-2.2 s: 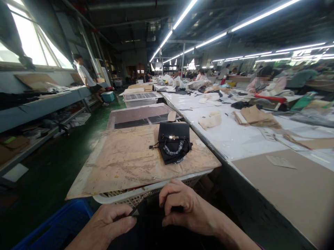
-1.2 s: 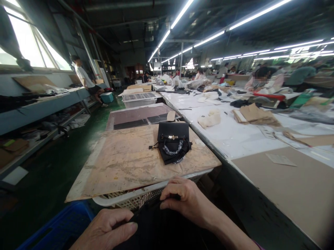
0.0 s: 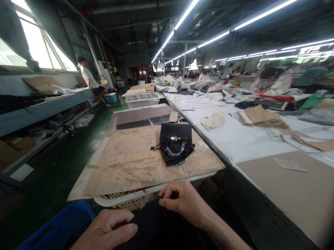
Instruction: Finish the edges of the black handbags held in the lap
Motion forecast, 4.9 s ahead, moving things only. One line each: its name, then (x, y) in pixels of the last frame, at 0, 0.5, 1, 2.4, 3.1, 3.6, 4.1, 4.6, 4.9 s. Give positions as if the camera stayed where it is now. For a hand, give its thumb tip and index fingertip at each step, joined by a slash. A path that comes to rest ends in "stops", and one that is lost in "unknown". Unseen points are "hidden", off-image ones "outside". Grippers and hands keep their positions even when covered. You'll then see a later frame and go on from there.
large black handbag: (159, 228) (159, 230) (152, 231) (149, 236) (146, 238) (157, 246) outside outside outside
left hand: (138, 223)/(134, 241) (138, 225)/(135, 242) (137, 220)/(132, 234) (146, 205)/(142, 215) (120, 220)/(116, 242) (163, 208)/(159, 204) (170, 206)/(171, 210) (159, 236)/(172, 235) (162, 219)/(169, 224)
right hand: (160, 203)/(164, 205) (161, 206)/(166, 208) (161, 202)/(166, 198) (155, 205)/(149, 207) (154, 206)/(149, 208) (160, 206)/(163, 197) unknown

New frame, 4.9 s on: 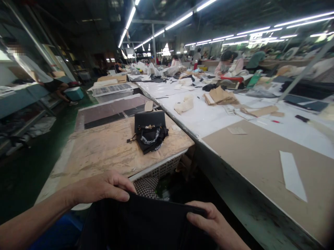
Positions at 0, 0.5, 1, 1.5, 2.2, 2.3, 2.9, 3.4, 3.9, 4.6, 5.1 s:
large black handbag: (146, 224) (147, 217) (145, 214) (145, 214) (146, 220) (146, 222) (149, 226) (143, 227) (141, 224) (143, 233) (144, 233)
left hand: (130, 197)/(138, 199) (130, 193)/(135, 193) (132, 192)/(134, 192) (133, 191)/(135, 191) (132, 194)/(136, 191) (134, 195)/(138, 195) (135, 196)/(139, 193) (133, 198)/(130, 199) (136, 196)/(131, 200) (137, 199)/(137, 201) (138, 199)/(138, 201)
right hand: (188, 217)/(181, 215) (178, 209)/(173, 205) (185, 207)/(188, 206) (186, 206)/(191, 212) (185, 212)/(178, 208) (181, 213)/(176, 220) (143, 201)/(160, 203) (173, 217)/(192, 225) (184, 225)/(180, 234) (176, 233)/(188, 245) (167, 223)/(183, 232)

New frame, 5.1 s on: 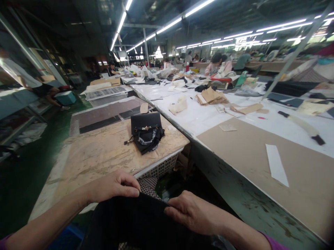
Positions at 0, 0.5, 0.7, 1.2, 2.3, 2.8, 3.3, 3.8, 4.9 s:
large black handbag: (146, 224) (143, 226) (142, 230) (138, 238) (69, 239) (139, 239) (107, 242) (114, 214) outside
left hand: (139, 193)/(139, 196) (134, 194)/(129, 198) (134, 193)/(128, 199) (126, 195)/(130, 197) unknown
right hand: (167, 213)/(182, 219) (157, 207)/(163, 211) (178, 215)/(186, 226) (187, 216)/(191, 226) (122, 203)/(127, 186) (151, 191)/(149, 191) (144, 200)/(137, 200) (149, 199)/(145, 200) outside

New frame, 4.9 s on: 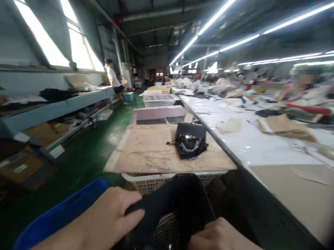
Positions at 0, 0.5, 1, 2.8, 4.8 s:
large black handbag: (170, 212) (179, 198) (158, 200) (159, 198) (167, 196)
right hand: outside (184, 184)/(183, 178) (169, 176)/(171, 178) (167, 174)/(169, 176) (182, 174)/(186, 172)

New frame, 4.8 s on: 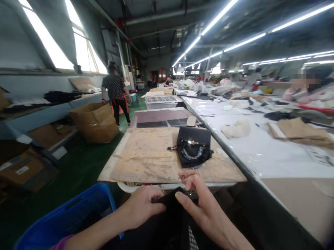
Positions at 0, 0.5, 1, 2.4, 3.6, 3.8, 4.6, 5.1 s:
large black handbag: (162, 226) (169, 228) outside (175, 226) (180, 231) (180, 232) (181, 231) (185, 231)
left hand: (167, 209)/(163, 212) (170, 203)/(168, 210) (161, 214)/(162, 213) (166, 204)/(172, 203) (173, 207)/(175, 202) (174, 205)/(174, 203) (176, 200)/(174, 200) (173, 198)/(176, 200)

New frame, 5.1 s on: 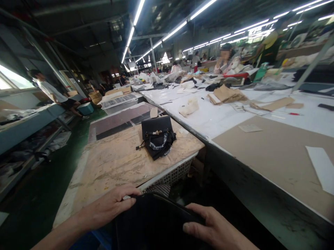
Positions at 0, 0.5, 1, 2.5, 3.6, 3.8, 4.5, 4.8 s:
large black handbag: (154, 224) (159, 233) (168, 232) (173, 234) (170, 233) (170, 234) (156, 226) (155, 225)
left hand: (137, 199)/(144, 197) (142, 207)/(158, 200) (155, 207)/(162, 192) (162, 213)/(157, 215) (163, 203)/(157, 206) (163, 205)/(159, 206) (151, 203)/(145, 205) (149, 198)/(143, 202)
right hand: (183, 224)/(183, 225) (196, 236)/(183, 220) (197, 233)/(186, 217) (196, 225)/(200, 223) (193, 217)/(203, 219) (193, 218)/(195, 218) (170, 211)/(179, 219) (170, 211)/(176, 223)

